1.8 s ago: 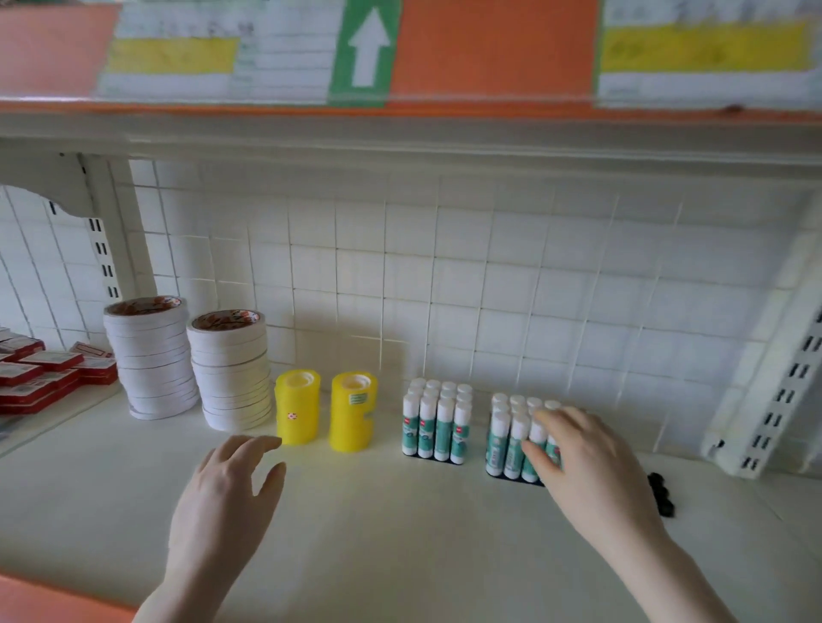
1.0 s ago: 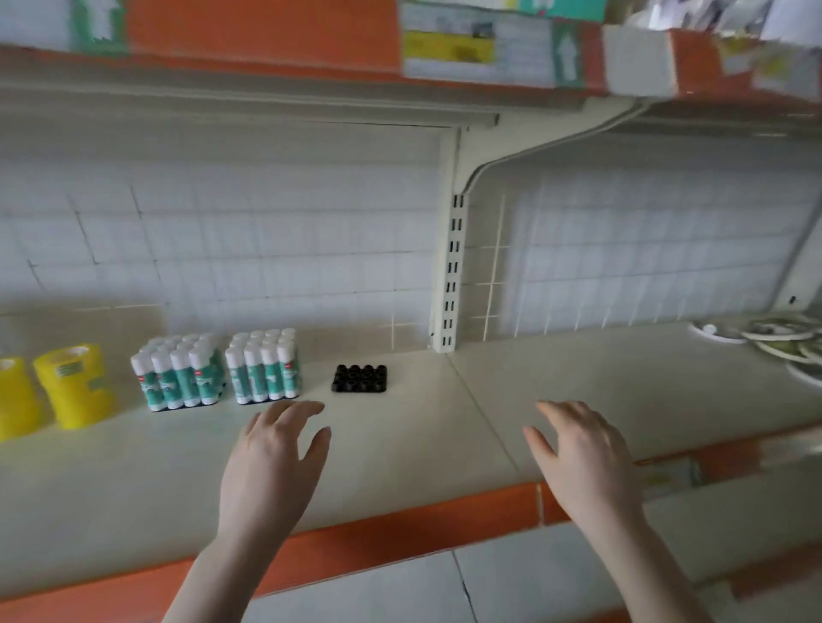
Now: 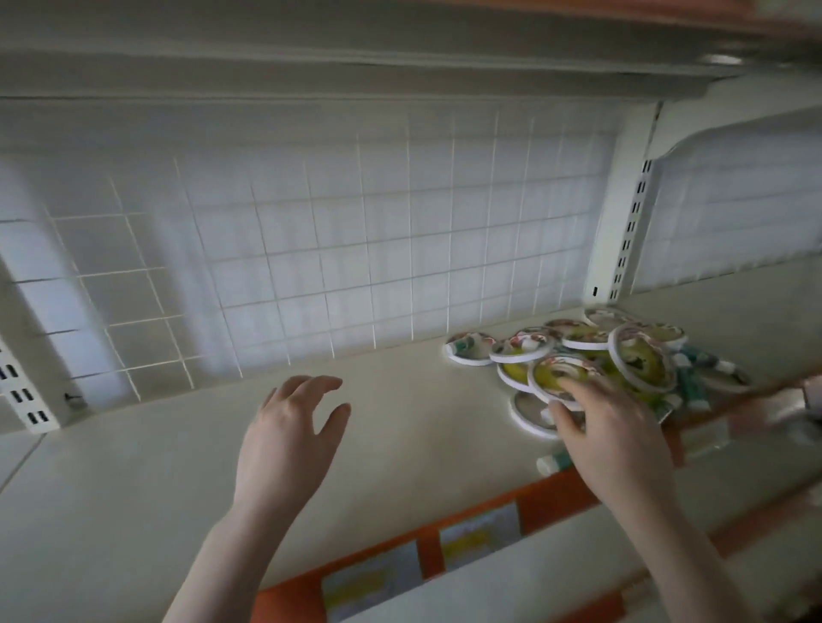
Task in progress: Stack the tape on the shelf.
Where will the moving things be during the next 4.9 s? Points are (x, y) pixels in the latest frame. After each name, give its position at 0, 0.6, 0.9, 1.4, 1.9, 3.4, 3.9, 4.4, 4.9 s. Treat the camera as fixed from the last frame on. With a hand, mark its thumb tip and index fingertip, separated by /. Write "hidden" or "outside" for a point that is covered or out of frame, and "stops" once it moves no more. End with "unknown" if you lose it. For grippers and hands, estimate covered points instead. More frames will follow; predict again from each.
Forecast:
white double-sided tape roll: (523, 347) (523, 347) (526, 348) (529, 336) (499, 331) hidden hidden hidden hidden
white double-sided tape roll: (641, 358) (641, 358) (641, 358) (639, 350) (629, 319) outside outside outside outside
left hand: (342, 405)/(338, 382) (523, 344)/(515, 328) (546, 346)/(535, 342) (556, 346)/(544, 354) (525, 351)/(514, 351) unknown
right hand: (561, 410)/(566, 390) (624, 349)/(626, 328) (623, 365)/(633, 348) (609, 384)/(627, 371) (622, 357)/(626, 342) outside outside outside outside

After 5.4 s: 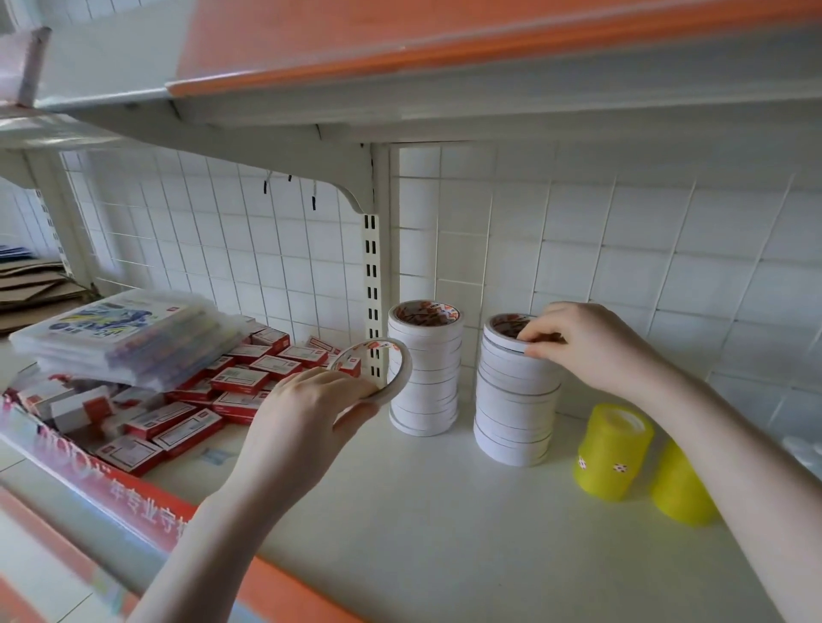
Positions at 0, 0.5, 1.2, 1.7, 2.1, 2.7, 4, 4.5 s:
white double-sided tape roll: (371, 372) (376, 356) (430, 304) (432, 309) (432, 309) (440, 313) stops
left hand: (373, 410)/(374, 397) (384, 388)/(378, 383) (428, 318)/(432, 309) (429, 325)/(436, 318) (427, 325)/(434, 321) (438, 336)/(440, 309) unknown
right hand: (524, 343)/(513, 342) (530, 352)/(512, 335) (589, 387)/(583, 365) (592, 392)/(585, 372) (594, 400)/(586, 379) (681, 437)/(694, 419) unknown

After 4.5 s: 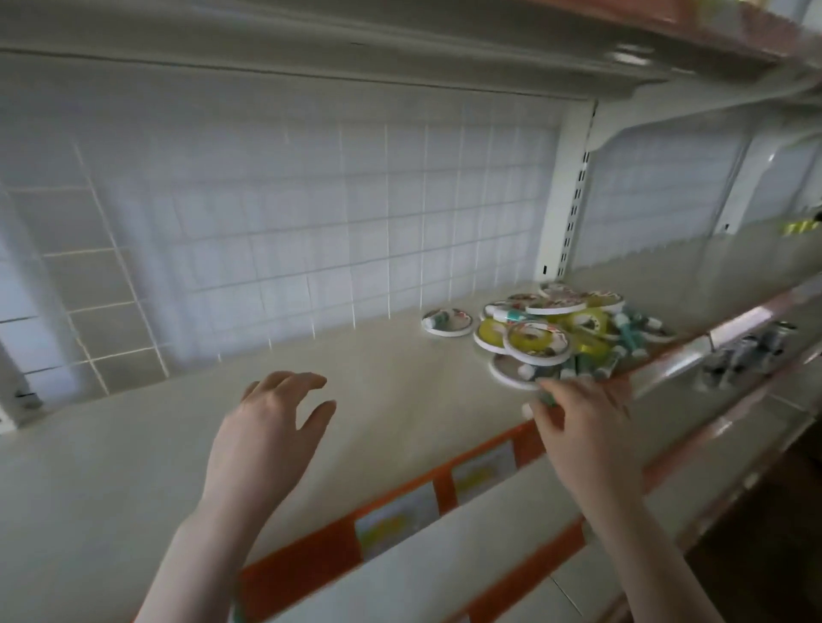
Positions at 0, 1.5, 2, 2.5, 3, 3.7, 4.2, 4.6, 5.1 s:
white double-sided tape roll: (536, 342) (544, 335) (494, 335) (117, 556) hidden hidden hidden hidden hidden
white double-sided tape roll: (555, 304) (554, 304) (543, 305) (348, 386) outside hidden hidden hidden hidden
left hand: (329, 398)/(324, 376) (566, 351)/(549, 354) (510, 362)/(501, 356) (166, 597)/(143, 593) unknown
right hand: (541, 408)/(546, 387) (568, 323)/(563, 313) (558, 330)/(556, 318) (367, 434)/(358, 430) outside unknown

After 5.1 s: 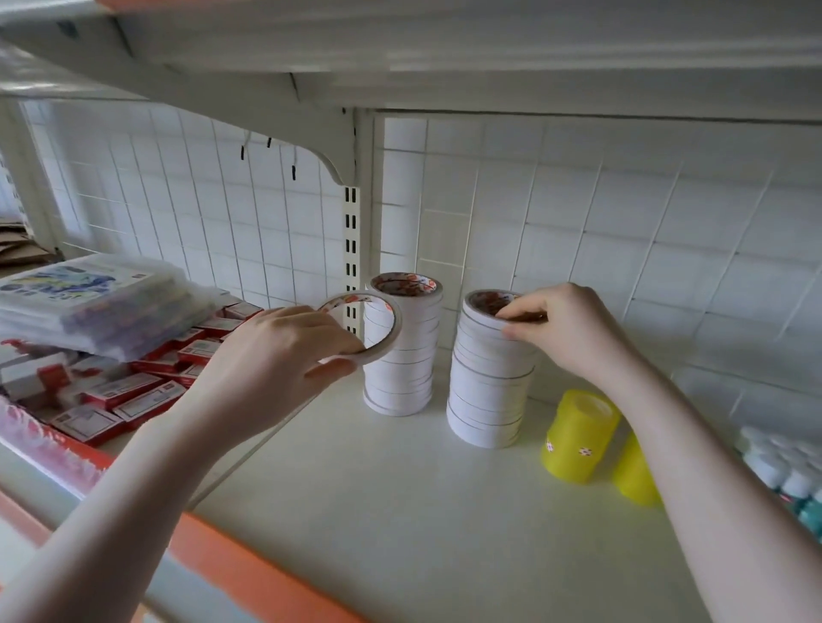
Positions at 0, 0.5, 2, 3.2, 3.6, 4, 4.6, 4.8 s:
white double-sided tape roll: (357, 328) (351, 323) (405, 273) (409, 282) stops
left hand: (355, 360)/(352, 357) (348, 355)/(345, 351) (400, 289)/(407, 282) (403, 291)/(415, 279) (366, 352)/(359, 326) (490, 480)/(482, 432) outside unknown
right hand: (505, 328)/(492, 315) (503, 326)/(490, 310) (542, 326)/(532, 321) (566, 346)/(556, 343) (627, 395)/(632, 381) outside unknown

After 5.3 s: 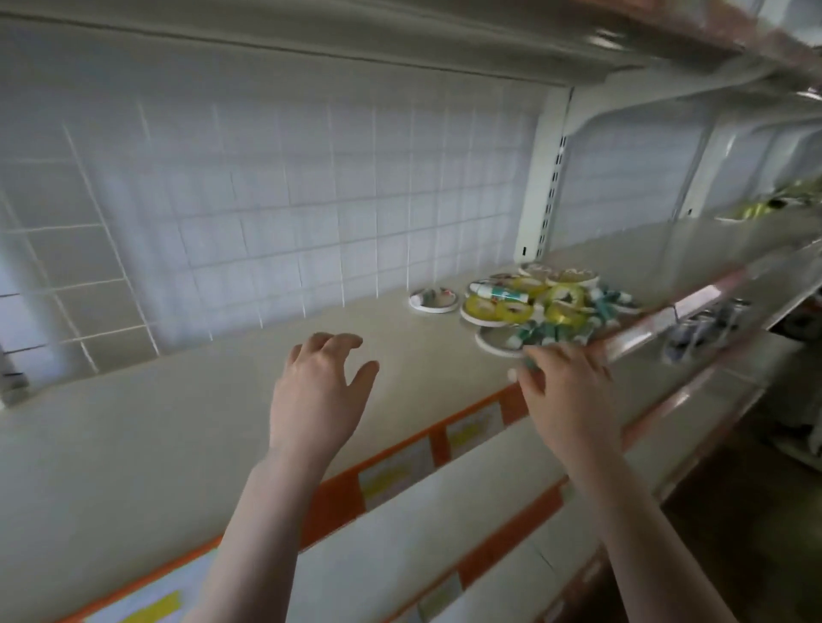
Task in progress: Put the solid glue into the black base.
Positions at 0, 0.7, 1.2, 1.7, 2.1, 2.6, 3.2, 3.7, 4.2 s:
green and white glue stick: (498, 294) (498, 294) (485, 294) (537, 277) (562, 277) (551, 275) (427, 308) (20, 449) outside
small yellow tape roll: (512, 312) (512, 312) (512, 312) (512, 312) (506, 314) (487, 297) (375, 362) outside outside
left hand: (372, 354)/(358, 331) (478, 315)/(472, 299) (443, 336)/(433, 322) (503, 304)/(496, 291) (519, 318)/(515, 294) (511, 302)/(486, 275) (419, 362)/(363, 330) outside outside
right hand: (527, 374)/(533, 358) (540, 264)/(525, 257) (483, 285)/(472, 285) (532, 261)/(527, 253) (563, 268)/(568, 256) (553, 267)/(554, 252) (425, 306)/(428, 285) (10, 438)/outside outside

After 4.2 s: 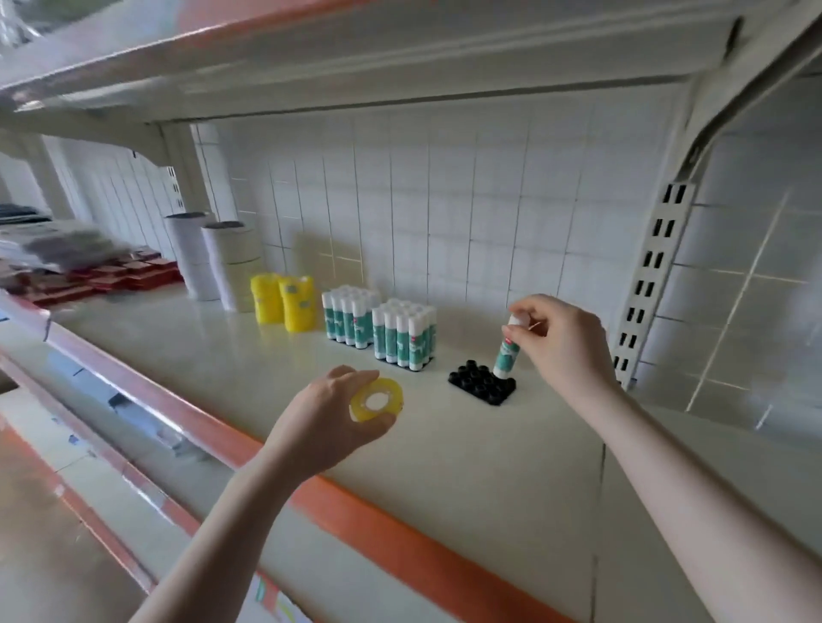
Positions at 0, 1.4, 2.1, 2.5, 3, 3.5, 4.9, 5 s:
green and white glue stick: (510, 346) (473, 345) stops
small yellow tape roll: (376, 401) (344, 368) (206, 310) (233, 276) (273, 273) (274, 277) (264, 273) (264, 273)
left hand: (397, 415)/(384, 369) (358, 375)/(353, 340) (205, 316)/(223, 290) (235, 280)/(241, 252) (271, 276)/(276, 263) (275, 281)/(277, 261) (260, 343)/(260, 320) (280, 356)/(281, 333)
right hand: (507, 328)/(511, 320) (457, 315)/(469, 288) (297, 328)/(300, 326) (296, 359)/(286, 347) (299, 359)/(291, 345) (298, 358)/(290, 345) (367, 371)/(377, 370) (401, 398)/(409, 393)

